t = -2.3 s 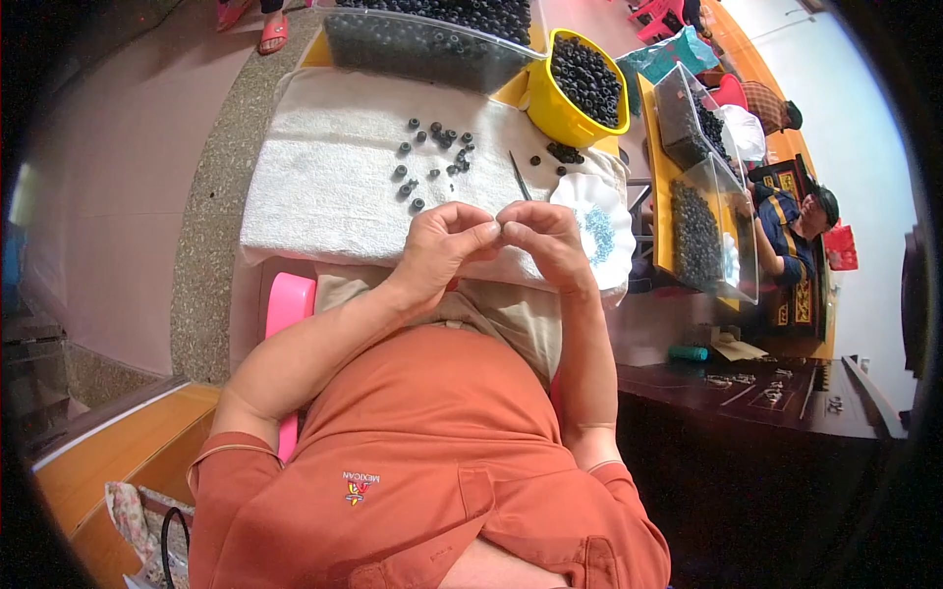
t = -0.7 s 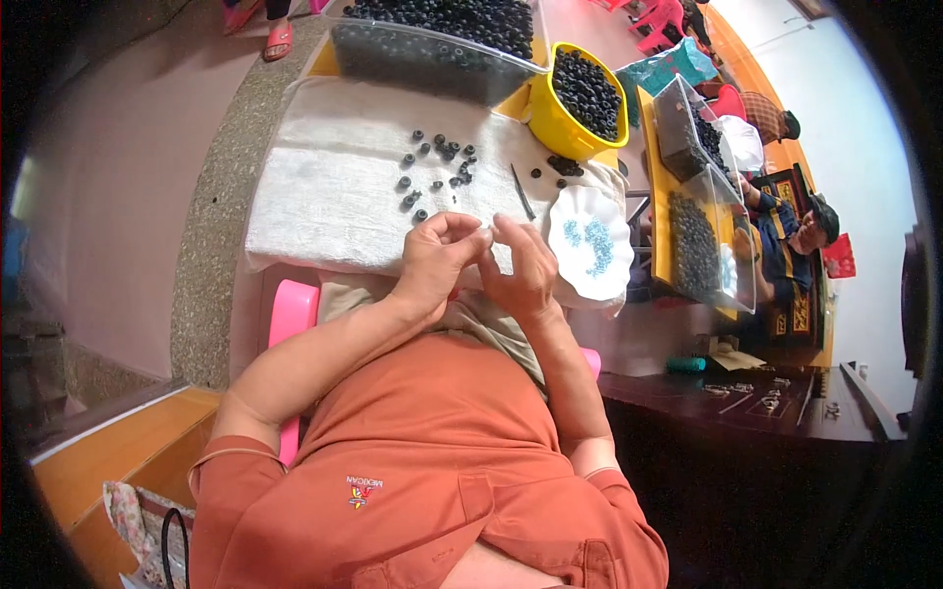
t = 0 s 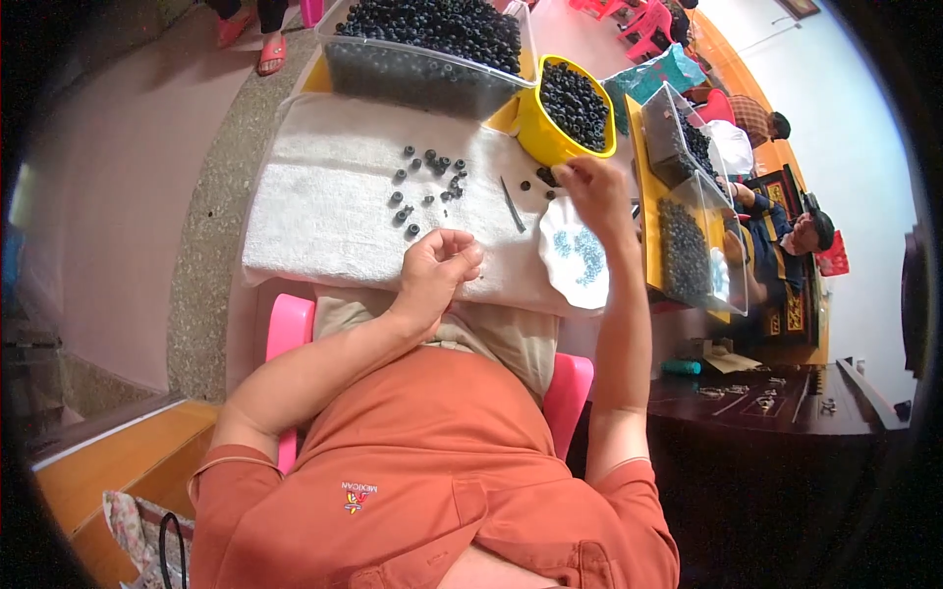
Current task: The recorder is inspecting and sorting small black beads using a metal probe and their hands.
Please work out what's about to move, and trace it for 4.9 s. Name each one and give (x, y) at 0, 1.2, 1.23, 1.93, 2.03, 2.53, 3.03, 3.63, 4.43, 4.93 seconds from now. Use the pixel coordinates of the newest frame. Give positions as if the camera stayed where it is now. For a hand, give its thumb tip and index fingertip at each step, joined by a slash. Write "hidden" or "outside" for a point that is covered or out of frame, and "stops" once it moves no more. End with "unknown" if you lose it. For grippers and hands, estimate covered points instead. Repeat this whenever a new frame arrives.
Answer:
small black bead: (411, 231) (415, 229) (418, 228) (489, 254) (488, 253) (479, 245) (479, 245) (480, 247) stops
left hand: (476, 250)/(471, 243) (514, 330)/(513, 327) (515, 328)/(513, 324) (485, 259)/(481, 251) (485, 257)/(480, 250) (474, 250)/(472, 245) (473, 251)/(471, 245) unknown
right hand: (561, 170)/(568, 164) (427, 235)/(423, 221) (430, 234)/(427, 220) (490, 273)/(489, 253) (488, 273)/(486, 253) (484, 265)/(488, 243) (480, 268)/(487, 245) (478, 264)/(489, 243) (572, 259)/(577, 247) (570, 261)/(570, 255)

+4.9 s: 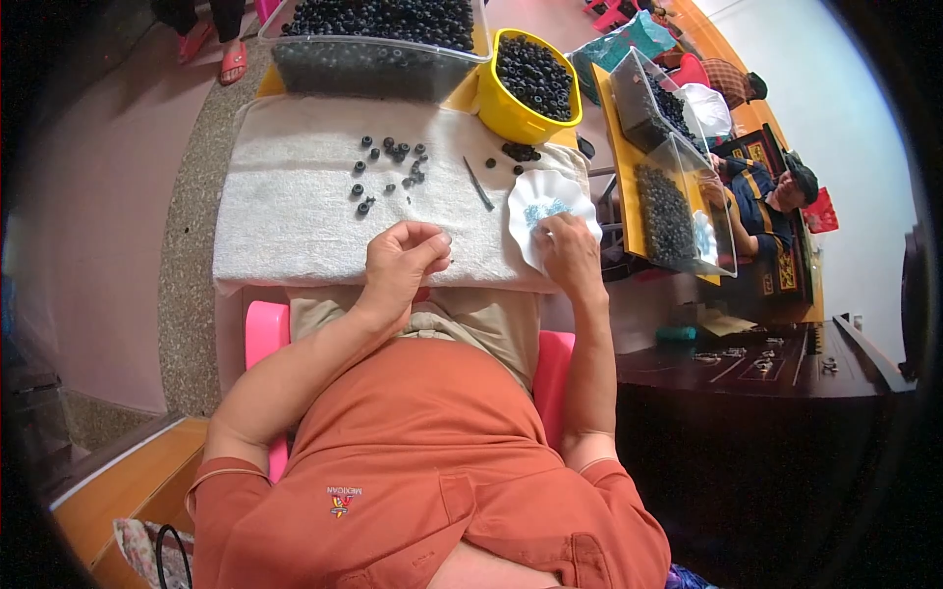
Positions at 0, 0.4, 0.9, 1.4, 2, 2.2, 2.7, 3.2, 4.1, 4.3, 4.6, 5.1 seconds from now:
small black bead: (448, 237) (448, 237) (447, 236) (447, 236) (448, 237) (448, 238) (453, 241) (457, 242) (472, 259) (472, 258) (463, 242) (459, 241)
tiny blue ring: hidden hidden hidden hidden (542, 221) (538, 225) (513, 237) (475, 244) (475, 255) (475, 255) hidden hidden
left hand: (444, 237)/(441, 235) (444, 237)/(440, 235) (444, 237)/(441, 235) (444, 238)/(439, 238) (445, 239)/(441, 237) (445, 240)/(441, 236) (450, 242)/(447, 238) (453, 243)/(452, 240) (463, 255)/(465, 252) (465, 256)/(467, 254) (457, 243)/(460, 241) (450, 238)/(450, 234)
right hand: (545, 236)/(544, 230) (543, 235)/(542, 230) (548, 239)/(539, 228) (547, 236)/(544, 227) (549, 228)/(548, 220) (545, 231)/(546, 225) (515, 243)/(519, 234) (479, 251)/(485, 242) (479, 265)/(481, 261) (479, 265)/(480, 263) (467, 260)/(465, 245) (489, 279)/(479, 247)

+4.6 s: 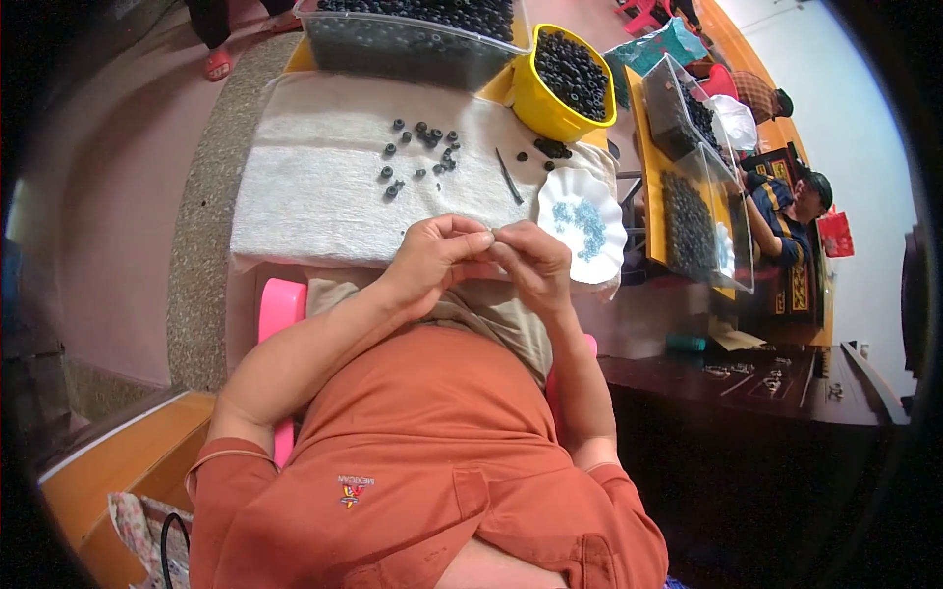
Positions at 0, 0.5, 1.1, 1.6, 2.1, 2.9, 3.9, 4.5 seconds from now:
small black cap: hidden hidden hidden hidden (450, 154) (459, 166) (461, 178) (460, 181)
right hand: (494, 253)/(492, 237) (525, 274)/(518, 241) (567, 410)/(559, 405) (479, 160)/(470, 149) (469, 159)/(453, 147) (468, 169)/(464, 161) (472, 180)/(467, 175) (473, 182)/(468, 176)

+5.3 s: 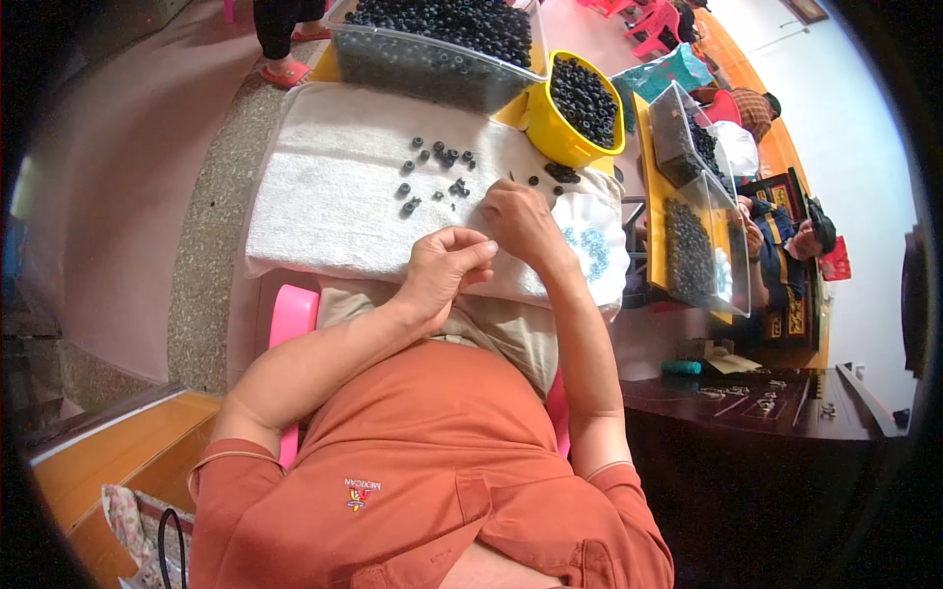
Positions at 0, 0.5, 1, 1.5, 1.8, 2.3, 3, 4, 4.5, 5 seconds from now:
small black cap: hidden hidden hidden (491, 220) (504, 238) (503, 242) hidden hidden hidden hidden
right hand: (493, 209)/(492, 210) (495, 218)/(496, 218) (497, 218)/(490, 213) (496, 223)/(497, 217) (512, 240)/(512, 231) (512, 245)/(511, 237) (502, 245)/(502, 237) (490, 254)/(501, 228) (491, 255)/(501, 229) (601, 139)/(607, 118)

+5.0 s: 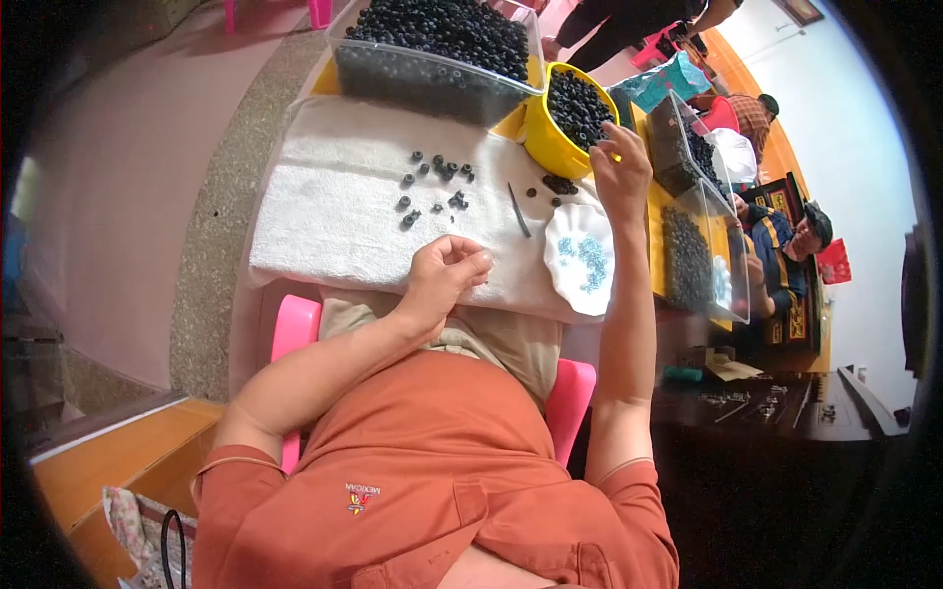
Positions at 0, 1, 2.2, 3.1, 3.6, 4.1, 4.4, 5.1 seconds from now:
small black bead: (466, 168) (467, 169) (485, 250) (486, 248) (491, 254) stops
right hand: (597, 150)/(602, 128) (467, 180)/(468, 167) (486, 268)/(484, 252) (483, 267)/(486, 246) (490, 272)/(491, 252) (487, 266)/(495, 244) (492, 262)/(496, 250) (571, 269)/(570, 256)

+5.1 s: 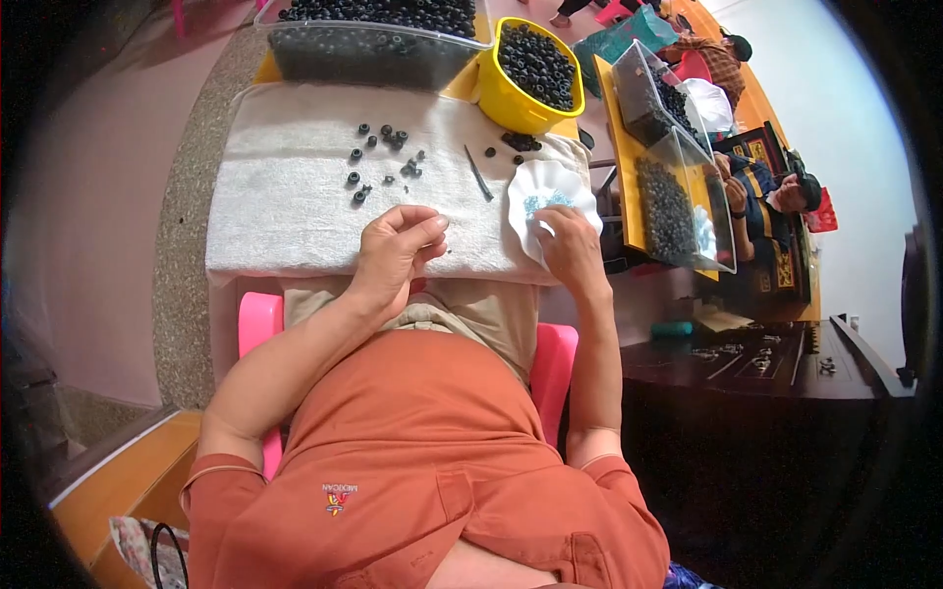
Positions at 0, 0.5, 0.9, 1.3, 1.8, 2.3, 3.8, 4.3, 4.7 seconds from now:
tiny blue ring: hidden hidden (537, 200) (462, 218) (459, 223) hidden hidden hidden hidden
right hand: (542, 230)/(539, 216) (547, 224)/(540, 213) (548, 212)/(541, 204) (476, 225)/(467, 215) (464, 228)/(460, 219) (471, 222)/(461, 219) (450, 188)/(439, 177) (445, 184)/(440, 177) (441, 184)/(436, 178)

